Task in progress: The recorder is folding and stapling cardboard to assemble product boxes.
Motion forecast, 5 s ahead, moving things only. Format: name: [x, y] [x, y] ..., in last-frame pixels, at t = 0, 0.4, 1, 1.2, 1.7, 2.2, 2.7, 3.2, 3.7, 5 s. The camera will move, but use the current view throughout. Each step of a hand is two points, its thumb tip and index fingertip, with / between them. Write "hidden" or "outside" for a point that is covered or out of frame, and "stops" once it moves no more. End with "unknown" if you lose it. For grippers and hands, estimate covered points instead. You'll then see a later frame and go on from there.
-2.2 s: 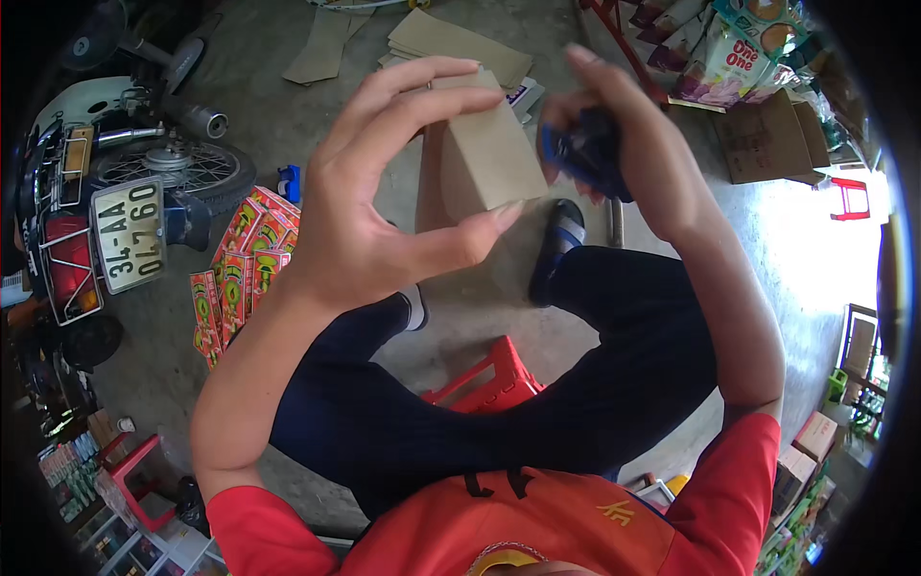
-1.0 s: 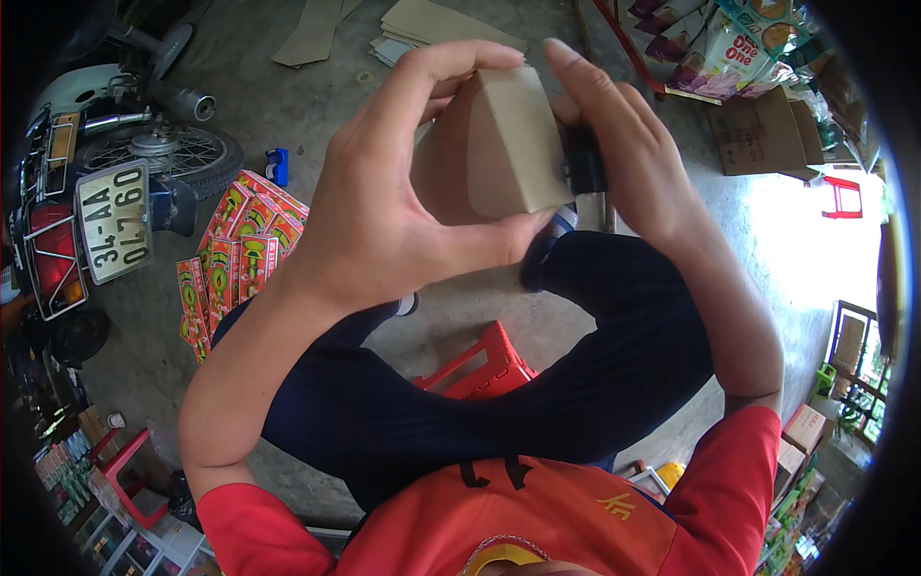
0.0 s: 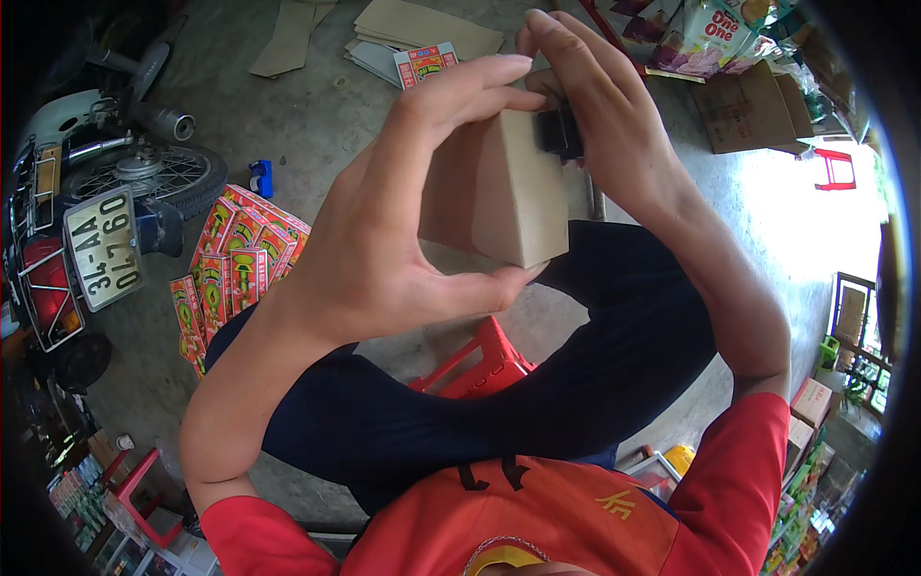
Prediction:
brown cardboard box tray: [499, 187] [431, 134] [434, 103] [414, 123] [358, 177] [367, 178] stops
blue stapler: [558, 132] [542, 132] [489, 222] [478, 161] [475, 166] [494, 191] [487, 195] [486, 196] [485, 198] outside
red printed box sheet with white back: [426, 65] [426, 65] [426, 65] [426, 65] [426, 65] [426, 65] [426, 65] [426, 65] [436, 55] [402, 47]
left hand: [514, 270]/[516, 71] [471, 204]/[410, 17] [424, 115]/[411, 107] [383, 127]/[382, 129] [341, 183]/[327, 181] [453, 193]/[430, 176] [449, 190]/[421, 174] [439, 197]/[423, 192] [434, 201]/[436, 194] [276, 19]/[269, 13]
right hand: [546, 10]/[521, 61] [491, 52]/[475, 105] [481, 223]/[458, 201] [472, 193]/[455, 159] [460, 172]/[473, 153] [484, 192]/[502, 163] [478, 196]/[496, 164] [477, 199]/[495, 165] [476, 199]/[495, 165] [485, 2]/outside

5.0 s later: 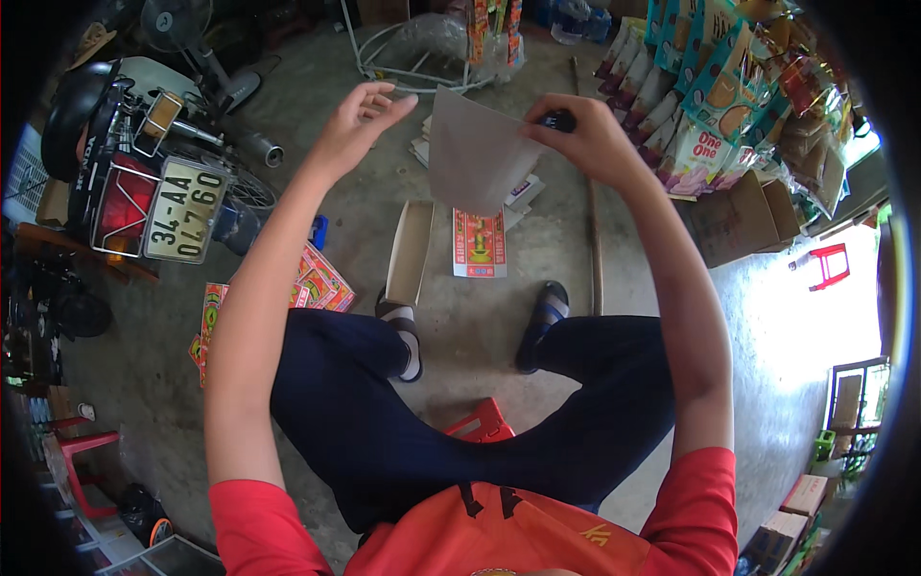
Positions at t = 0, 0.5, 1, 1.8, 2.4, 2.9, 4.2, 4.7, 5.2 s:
blue stapler: [555, 121] [612, 131] [549, 187] [512, 226] [629, 142] [630, 142] [606, 177] [598, 163] [611, 150]
red printed box sheet with white back: [478, 151] [501, 203] [488, 226] [484, 222] [497, 202] [480, 220] [483, 202] [487, 205] [501, 176]
left hand: [406, 104]/[394, 95] [474, 172]/[475, 177] [488, 190]/[480, 200] [453, 183]/[460, 156] [439, 169]/[442, 141] [457, 160]/[465, 169] [451, 151]/[455, 153] [454, 143]/[463, 141] [455, 153]/[464, 150]
right hand: [534, 131]/[535, 117] [572, 146]/[573, 130] [520, 198]/[503, 140] [509, 233]/[452, 152] [592, 139]/[586, 113] [579, 144]/[579, 119] [573, 125]/[556, 129] [566, 121]/[561, 124] [564, 131]/[568, 133]

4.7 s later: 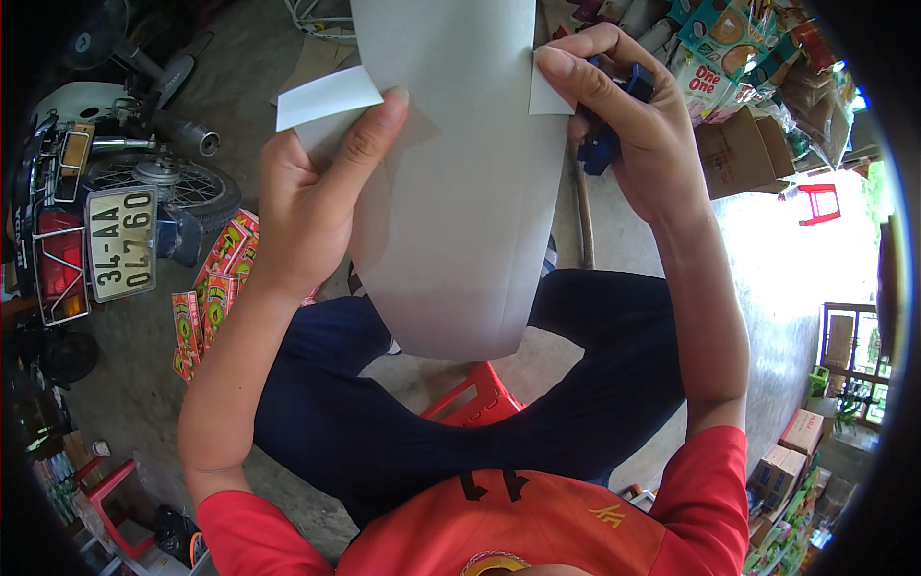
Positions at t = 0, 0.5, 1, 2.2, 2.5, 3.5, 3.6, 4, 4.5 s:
blue stapler: [610, 122] [624, 101] [603, 119] [616, 123] [618, 114] [541, 138] [527, 158] [493, 202] [600, 139]
red printed box sheet with white back: [453, 173] [463, 134] [438, 174] [450, 162] [454, 165] [425, 200] [414, 210] [392, 198] [442, 180]
left hand: [391, 112]/[407, 102] [395, 125]/[412, 112] [325, 74]/[408, 98] [358, 105]/[394, 75] [388, 124]/[406, 101] [423, 140]/[432, 151] [411, 119]/[429, 130] [393, 114]/[404, 106] [406, 170]/[427, 141]
right hand: [561, 63]/[551, 65] [555, 75]/[558, 75] [557, 69]/[552, 71] [576, 67]/[566, 72] [568, 67]/[567, 73] [485, 143]/[462, 60] [479, 156]/[445, 71] [485, 193]/[405, 117] [534, 157]/[530, 125]

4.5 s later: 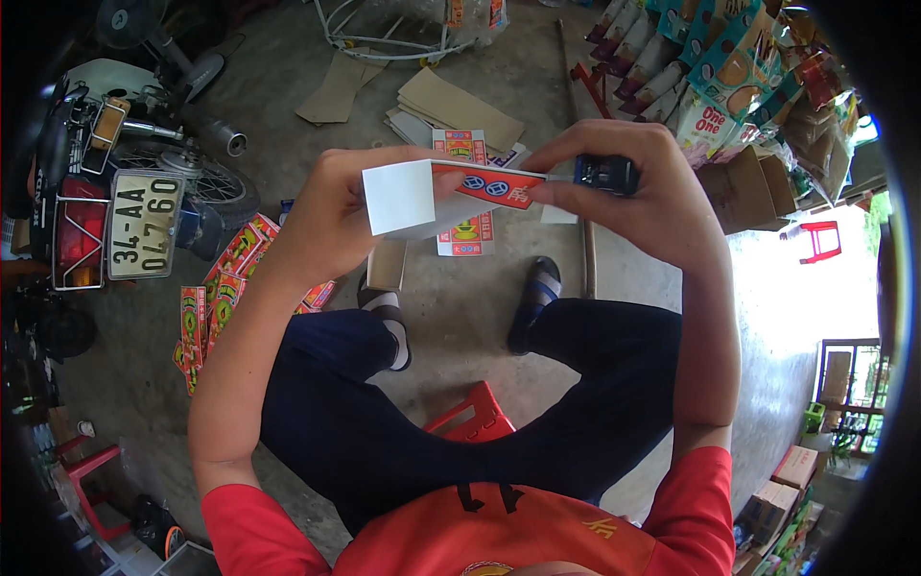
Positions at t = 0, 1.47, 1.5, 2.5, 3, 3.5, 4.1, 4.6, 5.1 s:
blue stapler: [606, 174] [633, 141] [636, 138] [593, 163] [534, 193] [495, 229] [471, 264] [648, 128] [653, 162]
red printed box sheet with white back: [468, 202] [466, 94] [467, 87] [365, 108] [446, 256] [492, 183] [500, 166] [471, 200] [498, 216]
left hand: [437, 190]/[456, 166] [411, 140]/[351, 67] [396, 124]/[338, 68] [275, 79]/[308, 85] [459, 180]/[440, 199] [464, 179]/[459, 175] [462, 195]/[456, 168] [428, 180]/[445, 135] [455, 174]/[468, 145]
right hand: [548, 187]/[546, 159] [585, 116]/[585, 114] [593, 103]/[593, 104] [556, 190]/[559, 172] [492, 192]/[484, 124] [479, 220]/[436, 124] [461, 261]/[440, 126] [597, 115]/[601, 56] [597, 137]/[576, 99]

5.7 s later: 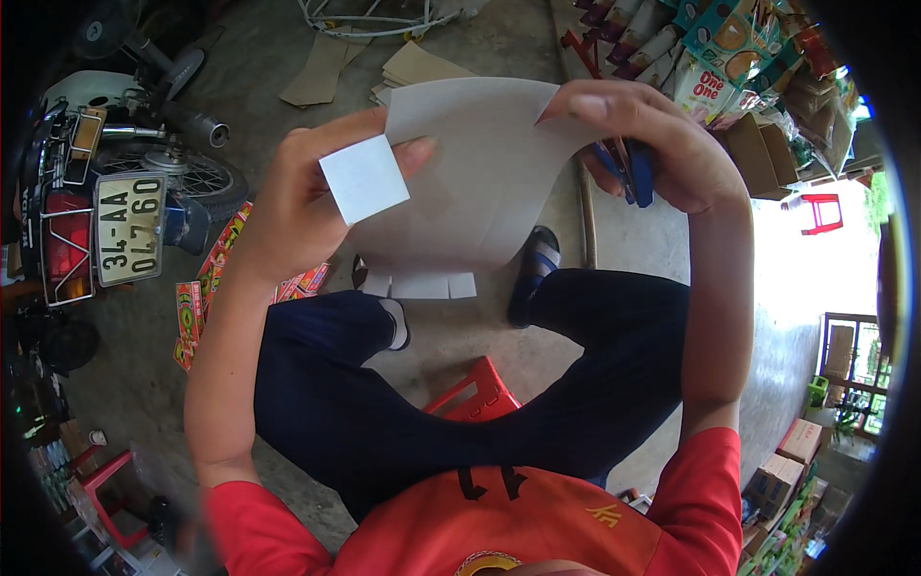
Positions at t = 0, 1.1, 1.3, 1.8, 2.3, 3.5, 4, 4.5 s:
blue stapler: [629, 167] [593, 134] [596, 128] [543, 149] [486, 198] [566, 175] [634, 91] [655, 113]
red printed box sheet with white back: [460, 180] [442, 206] [442, 196] [451, 193] [439, 180] [456, 201] [439, 87] [430, 57]
left hand: [407, 166]/[411, 138] [404, 158]/[408, 124] [400, 157]/[409, 129] [431, 169]/[438, 132] [374, 116]/[388, 84] [449, 183]/[449, 166] [327, 89]/[268, 69] [277, 75]/[295, 75]
right hand: [579, 88]/[547, 122] [526, 181]/[536, 159] [524, 174]/[540, 166] [510, 166]/[481, 49] [464, 210]/[406, 101] [518, 181]/[526, 168] [563, 87]/[562, 80] [621, 39]/[602, 46]

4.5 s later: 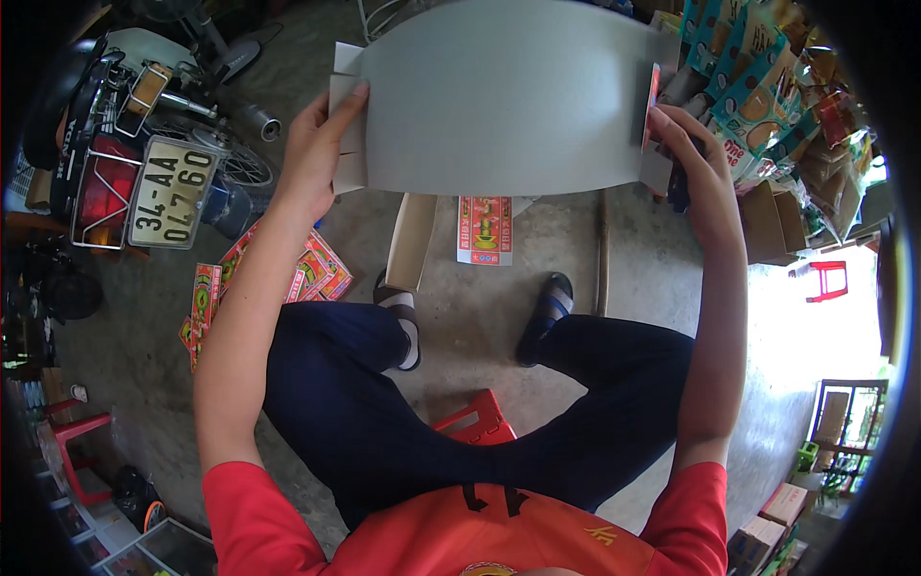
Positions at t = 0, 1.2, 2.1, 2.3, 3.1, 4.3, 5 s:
blue stapler: [679, 180] [631, 160] [617, 178] [619, 164] [594, 178] [579, 187] [616, 164]
red printed box sheet with white back: [501, 104] [460, 181] [504, 219] [509, 214] [499, 204] [521, 224] [529, 206]
left hand: [361, 87]/[372, 91] [422, 139]/[423, 148] [483, 141]/[494, 144] [492, 149]/[500, 151] [482, 124]/[505, 131] [519, 166]/[529, 151] [504, 149]/[527, 152]
right hand: [661, 114]/[643, 116] [597, 159]/[606, 119] [574, 143]/[568, 145] [567, 141]/[572, 144] [542, 175]/[549, 132] [555, 165]/[585, 162] [569, 148]/[574, 140]

